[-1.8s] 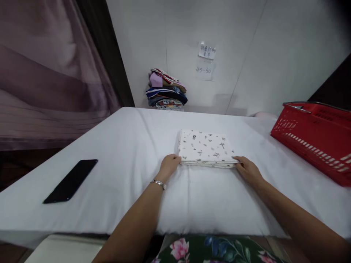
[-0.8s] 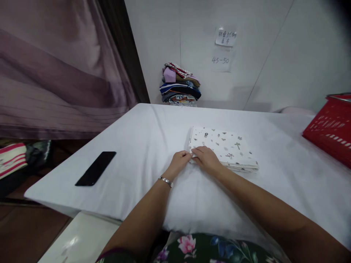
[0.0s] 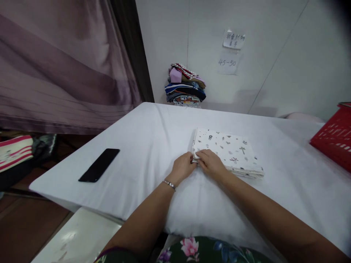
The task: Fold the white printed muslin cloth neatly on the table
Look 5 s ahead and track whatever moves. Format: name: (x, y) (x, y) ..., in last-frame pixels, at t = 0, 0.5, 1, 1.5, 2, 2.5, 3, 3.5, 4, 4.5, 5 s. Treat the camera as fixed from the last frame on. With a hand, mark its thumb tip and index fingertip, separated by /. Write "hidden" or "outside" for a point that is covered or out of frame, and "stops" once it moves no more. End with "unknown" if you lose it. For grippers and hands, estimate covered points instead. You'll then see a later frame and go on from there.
left hand: (194, 164)/(193, 161) (193, 160)/(193, 158) (196, 165)/(194, 162) (195, 160)/(193, 157) (196, 158)/(191, 162) (200, 162)/(196, 160) (196, 155)/(192, 148) (201, 160)/(196, 161) (202, 152)/(198, 155) (200, 152)/(197, 156) (201, 157)/(199, 163)
right hand: (200, 160)/(195, 156) (200, 160)/(195, 158) (201, 157)/(198, 159) (200, 163)/(195, 157) (203, 157)/(200, 157) (202, 161)/(195, 156) (201, 166)/(196, 152) (207, 157)/(200, 148) (209, 150)/(203, 143) (210, 148)/(205, 140) (209, 154)/(203, 145)

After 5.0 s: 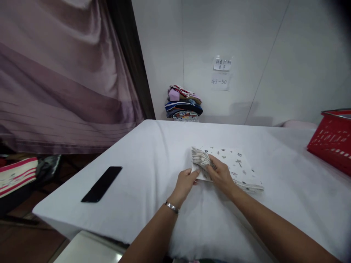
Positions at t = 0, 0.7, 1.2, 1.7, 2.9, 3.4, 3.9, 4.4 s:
white printed muslin cloth: (226, 167) (223, 170) (220, 168) (218, 170) (222, 146) stops
left hand: (200, 170)/(199, 176) (197, 179)/(198, 183) (193, 176)/(186, 173) (191, 175)/(187, 175) (201, 151)/(195, 148) (202, 149)/(198, 142) (209, 149)/(206, 145) (201, 136)/(198, 138)
right hand: (207, 167)/(202, 158) (202, 180)/(193, 172) (200, 193)/(190, 178) (245, 167)/(246, 162) (243, 152)/(248, 146) (237, 154)/(234, 146) (229, 165)/(227, 152) (229, 164)/(226, 153)

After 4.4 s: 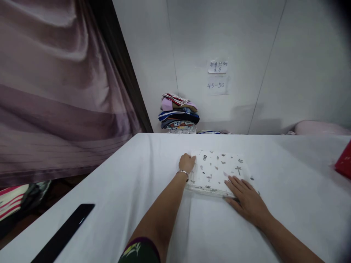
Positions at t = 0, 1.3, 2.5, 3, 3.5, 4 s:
white printed muslin cloth: (218, 172) (220, 171) (226, 183) (230, 187) (233, 194) (231, 194)
left hand: (195, 156)/(191, 159) (202, 162)/(197, 155) (199, 180)/(191, 169) (202, 186)/(191, 176) (201, 196)/(201, 198) (222, 223)/(218, 229)
right hand: (228, 199)/(224, 182) (231, 197)/(225, 182) (266, 178)/(264, 166) (275, 181)/(268, 178) (238, 217)/(231, 211) (229, 224)/(224, 227)

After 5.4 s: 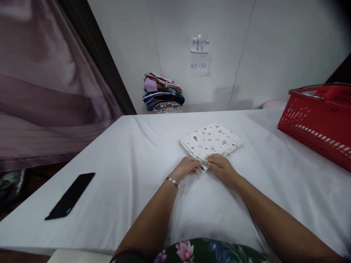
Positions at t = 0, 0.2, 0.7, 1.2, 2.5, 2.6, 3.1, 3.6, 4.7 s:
left hand: (204, 162)/(200, 167) (205, 163)/(202, 167) (206, 163)/(204, 167) (205, 163)/(201, 167) (207, 164)/(202, 170) (206, 164)/(203, 169) (203, 165)/(200, 171) (208, 167)/(203, 171) (180, 148)/(178, 138)

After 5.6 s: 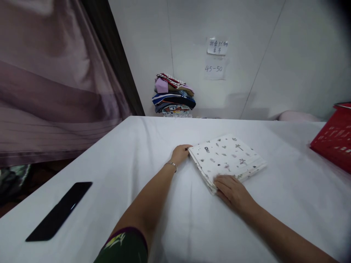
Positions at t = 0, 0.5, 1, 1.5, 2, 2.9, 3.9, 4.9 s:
left hand: (188, 152)/(194, 148) (194, 155)/(198, 155) (193, 156)/(195, 158) (198, 169)/(205, 168) (199, 174)/(205, 174) (207, 188)/(210, 187) (209, 183)/(215, 183) (200, 167)/(199, 168)
right hand: (219, 190)/(213, 186) (218, 191)/(212, 185) (219, 191)/(210, 184) (219, 192)/(211, 184) (219, 193)/(213, 186) (230, 180)/(222, 172) (243, 146)/(246, 149) (245, 140)/(247, 147)

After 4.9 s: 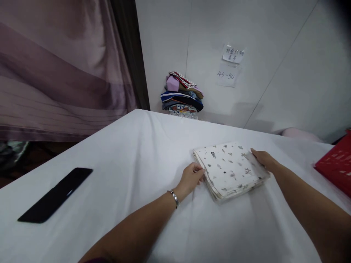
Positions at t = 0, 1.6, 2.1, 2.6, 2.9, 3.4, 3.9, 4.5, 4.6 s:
left hand: (205, 170)/(203, 171) (207, 169)/(203, 172) (207, 164)/(204, 167) (202, 154)/(199, 160) (201, 155)/(199, 160) (200, 154)/(198, 159) (207, 161)/(202, 168) (213, 179)/(209, 182) (214, 179)/(209, 182)

